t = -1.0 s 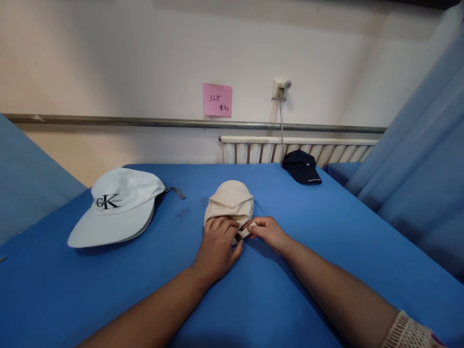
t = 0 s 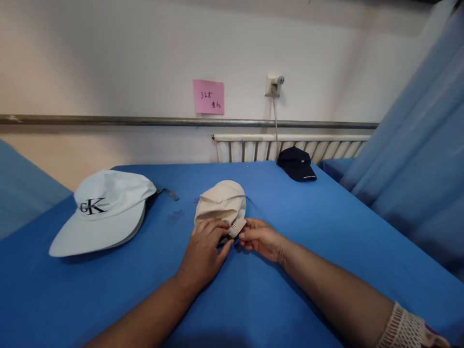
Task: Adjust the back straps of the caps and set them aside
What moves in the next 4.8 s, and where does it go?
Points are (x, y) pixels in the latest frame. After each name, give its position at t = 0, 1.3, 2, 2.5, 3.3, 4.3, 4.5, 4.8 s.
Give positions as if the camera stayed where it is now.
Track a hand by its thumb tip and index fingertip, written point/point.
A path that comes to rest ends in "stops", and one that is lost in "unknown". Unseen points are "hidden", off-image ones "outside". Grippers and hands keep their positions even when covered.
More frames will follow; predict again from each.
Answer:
right hand: (238, 240)/(237, 229) (234, 233)/(234, 237) stops

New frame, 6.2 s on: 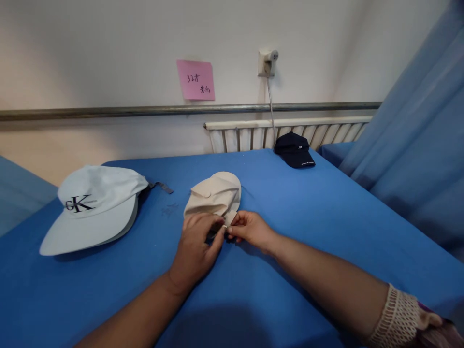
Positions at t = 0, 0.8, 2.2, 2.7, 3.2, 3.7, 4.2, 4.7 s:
left hand: (223, 230)/(224, 222) (219, 228)/(222, 217) (212, 223)/(211, 228) (222, 233)/(227, 213) (208, 221)/(206, 205) (216, 226)/(220, 210) (220, 223)/(219, 225) (217, 219)/(217, 230)
right hand: (224, 232)/(230, 227) (226, 226)/(230, 223) (225, 222)/(226, 225) (231, 216)/(236, 218) (230, 220)/(235, 221) (230, 219)/(233, 218) (231, 218)/(230, 221) (228, 228)/(226, 224)

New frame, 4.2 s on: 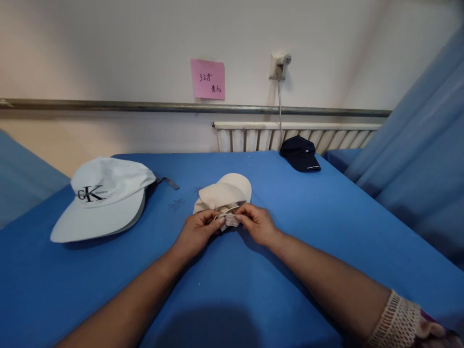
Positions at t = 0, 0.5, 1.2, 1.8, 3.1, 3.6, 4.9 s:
left hand: (227, 220)/(226, 223) (225, 217)/(223, 227) (229, 228)/(227, 238) (227, 225)/(230, 229) (227, 237)/(225, 238) (221, 239)/(224, 239) (226, 234)/(230, 236)
right hand: (237, 216)/(236, 219) (234, 226)/(232, 222) (233, 227)/(234, 232) (233, 235)/(237, 237) (236, 237)/(231, 240) (236, 234)/(232, 240) (234, 233)/(228, 236)

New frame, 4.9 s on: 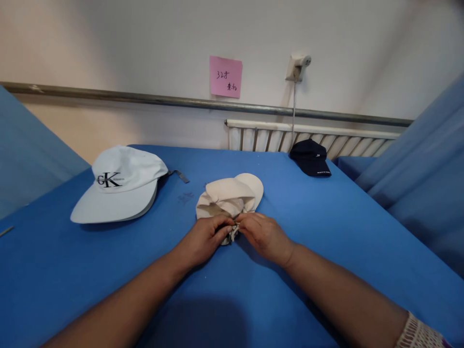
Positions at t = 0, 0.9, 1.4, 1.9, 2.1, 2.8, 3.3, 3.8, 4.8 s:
left hand: (235, 229)/(238, 231) (236, 227)/(239, 222) (236, 229)/(240, 227) (237, 228)/(241, 219) (235, 225)/(239, 217) (239, 231)/(242, 220) (241, 231)/(247, 230) (238, 229)/(246, 225) (238, 229)/(238, 228)
right hand: (242, 229)/(236, 231) (241, 233)/(239, 225) (239, 229)/(237, 228) (245, 226)/(243, 224) (244, 230)/(240, 231) (243, 229)/(242, 233) (242, 227)/(248, 232) (242, 230)/(246, 231) (247, 226)/(245, 226)

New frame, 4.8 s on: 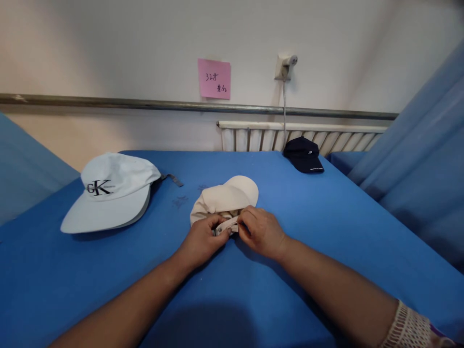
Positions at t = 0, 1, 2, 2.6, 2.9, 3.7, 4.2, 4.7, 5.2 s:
beige baseball cap: (224, 202) (223, 203) (227, 204) (229, 206) (229, 206) (235, 210) (232, 213) (236, 214) (237, 214)
left hand: (232, 230)/(232, 229) (231, 231)/(229, 229) (222, 245)/(226, 238) (219, 233)/(226, 224) (219, 230)/(223, 229) (219, 224)/(222, 218) (214, 214)/(214, 214) (216, 215)/(216, 218) (215, 212)/(213, 208)
right hand: (241, 226)/(239, 227) (242, 230)/(237, 225) (254, 227)/(248, 225) (240, 238)/(239, 237) (240, 234)/(241, 236) (247, 218)/(253, 223) (244, 223)/(250, 228) (253, 223)/(253, 215) (260, 207)/(255, 203)

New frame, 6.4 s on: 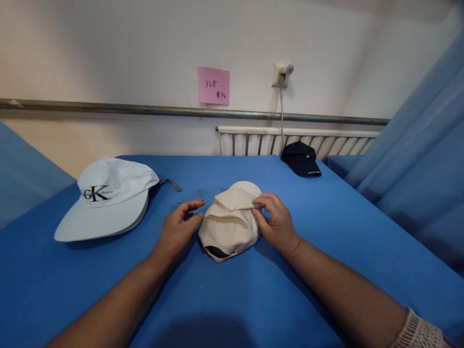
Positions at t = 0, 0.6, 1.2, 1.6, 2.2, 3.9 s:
beige baseball cap: (230, 220) (227, 225) (227, 228) (227, 231) (343, 183) hidden
left hand: (204, 214)/(203, 206) (202, 211)/(201, 211) (189, 201)/(188, 200) (191, 204)/(189, 202) (213, 216)/(212, 216) (219, 226)/(220, 229)
right hand: (257, 211)/(253, 204) (256, 217)/(255, 219) (266, 204)/(268, 201) (265, 206)/(269, 211) (367, 205)/(366, 202) unknown

